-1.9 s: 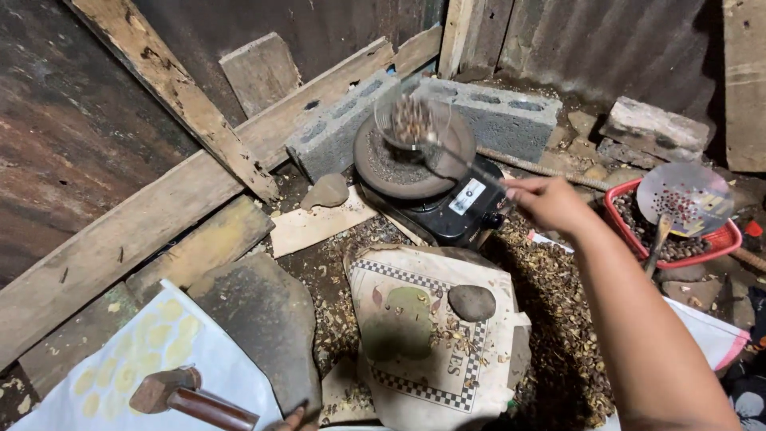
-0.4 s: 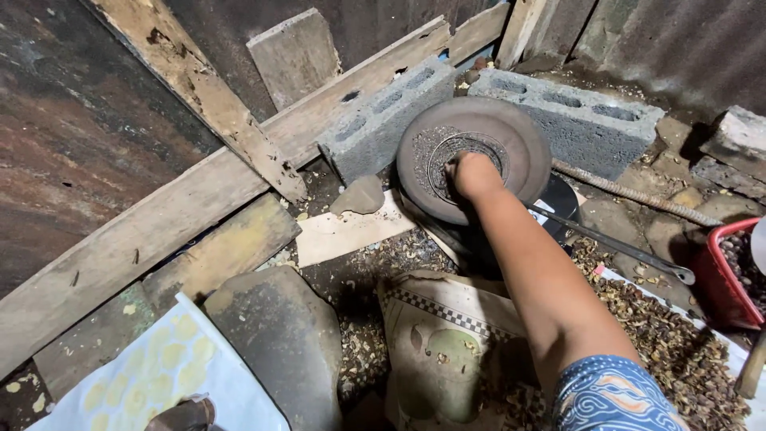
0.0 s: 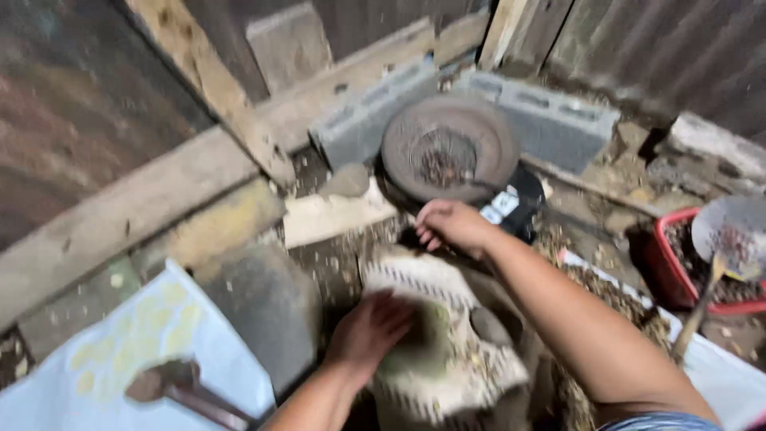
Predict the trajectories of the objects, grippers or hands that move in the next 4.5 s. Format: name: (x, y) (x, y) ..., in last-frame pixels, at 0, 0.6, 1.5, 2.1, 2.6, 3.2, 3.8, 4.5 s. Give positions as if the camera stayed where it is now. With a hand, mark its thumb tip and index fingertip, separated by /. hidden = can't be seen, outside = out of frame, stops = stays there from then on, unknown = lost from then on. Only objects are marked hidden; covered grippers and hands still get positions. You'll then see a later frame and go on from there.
round grey pounding stone: (490, 326) (498, 317) (479, 324) (454, 318) (464, 318) (464, 314) (459, 321) (453, 324)
left hand: (367, 300)/(388, 297) (451, 352)/(452, 335) (440, 339)/(439, 329) (429, 335)/(429, 323) (428, 332)/(425, 326) (445, 340)/(436, 321) (438, 335)/(432, 324) (429, 335)/(426, 328)
right hand: (426, 215)/(422, 220) (497, 346)/(483, 311) (471, 336)/(474, 309) (454, 335)/(448, 305) (461, 333)/(457, 302) (457, 331)/(459, 303) (456, 343)/(451, 311) (451, 350)/(445, 317)

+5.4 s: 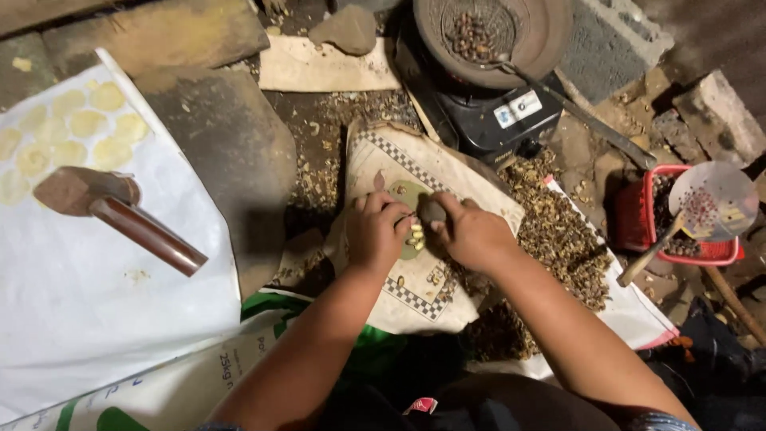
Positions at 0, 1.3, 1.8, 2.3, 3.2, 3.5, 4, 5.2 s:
round grey pounding stone: (432, 212) (421, 201) (427, 208) (421, 200) (401, 198) (409, 196) (418, 212) (423, 172)
left hand: (408, 222)/(405, 213) (387, 226)/(391, 211) (404, 222)/(397, 208) (385, 215)/(387, 194) (383, 227)/(372, 190) (387, 227)/(383, 193) (387, 227)/(383, 204) (480, 385)/(514, 348)
right hand: (431, 226)/(432, 193) (419, 217)/(422, 188) (425, 226)/(428, 193) (420, 213)/(429, 185) (402, 216)/(403, 183) (406, 208)/(409, 179) (418, 228)/(424, 199) (422, 188)/(421, 157)

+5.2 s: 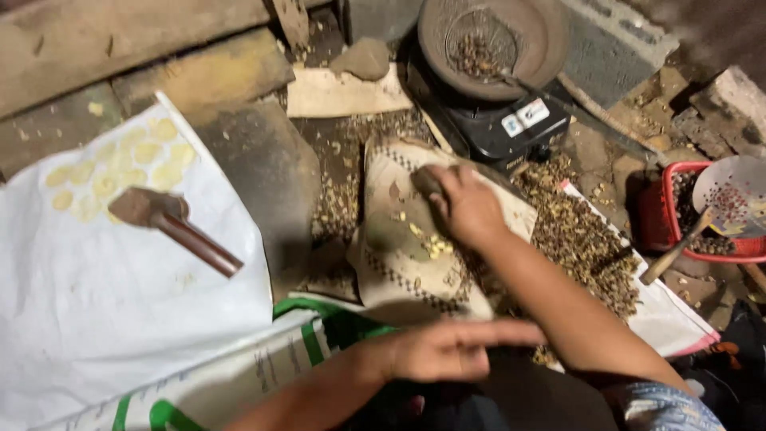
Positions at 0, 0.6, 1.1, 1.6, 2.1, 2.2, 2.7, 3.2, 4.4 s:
round grey pounding stone: (432, 183) (453, 195) stops
handful of roasted nuts: (430, 242) (430, 242) (430, 242) (430, 242) (430, 242) (430, 242) (430, 242) (430, 242) (401, 250)
left hand: (485, 366)/(519, 334) (428, 367)/(429, 360) (422, 257)/(433, 247) (413, 250)/(412, 250) (415, 255)/(411, 257) (420, 260)/(414, 259) (416, 263)/(418, 258) (407, 234)/(417, 218) (400, 236)/(413, 226)
right hand: (432, 198)/(429, 170) (439, 222)/(441, 217) (452, 259)/(453, 249) (447, 258)/(444, 245) (450, 237)/(447, 223) (447, 227)/(451, 222) (453, 257)/(451, 250) (451, 225)/(456, 223) (466, 232)/(469, 229)

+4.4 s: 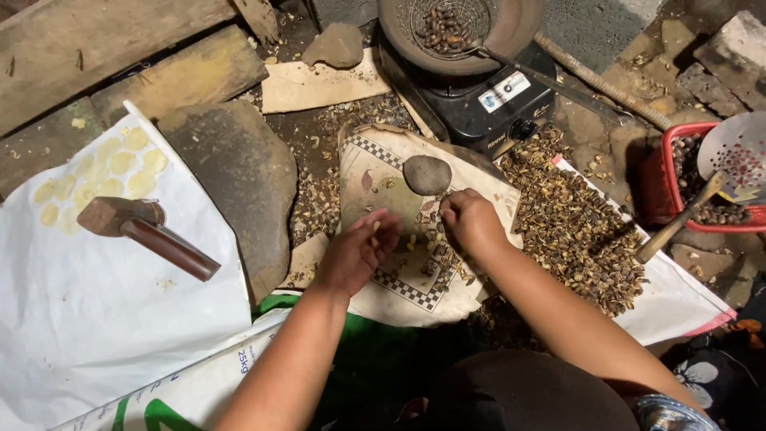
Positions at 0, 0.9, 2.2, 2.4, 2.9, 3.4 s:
handful of roasted nuts: (375, 236) hidden hidden hidden (394, 251) (395, 246)
left hand: (371, 222)/(386, 211) (403, 240)/(399, 234) (409, 239)/(414, 227) (407, 230)/(406, 226) (392, 234)/(403, 232) (391, 223)/(394, 226)
right hand: (443, 213)/(446, 210) (436, 247)/(428, 240) (447, 226)/(437, 226) (453, 220)/(450, 221) (443, 231)/(442, 222) (430, 220)/(430, 205)

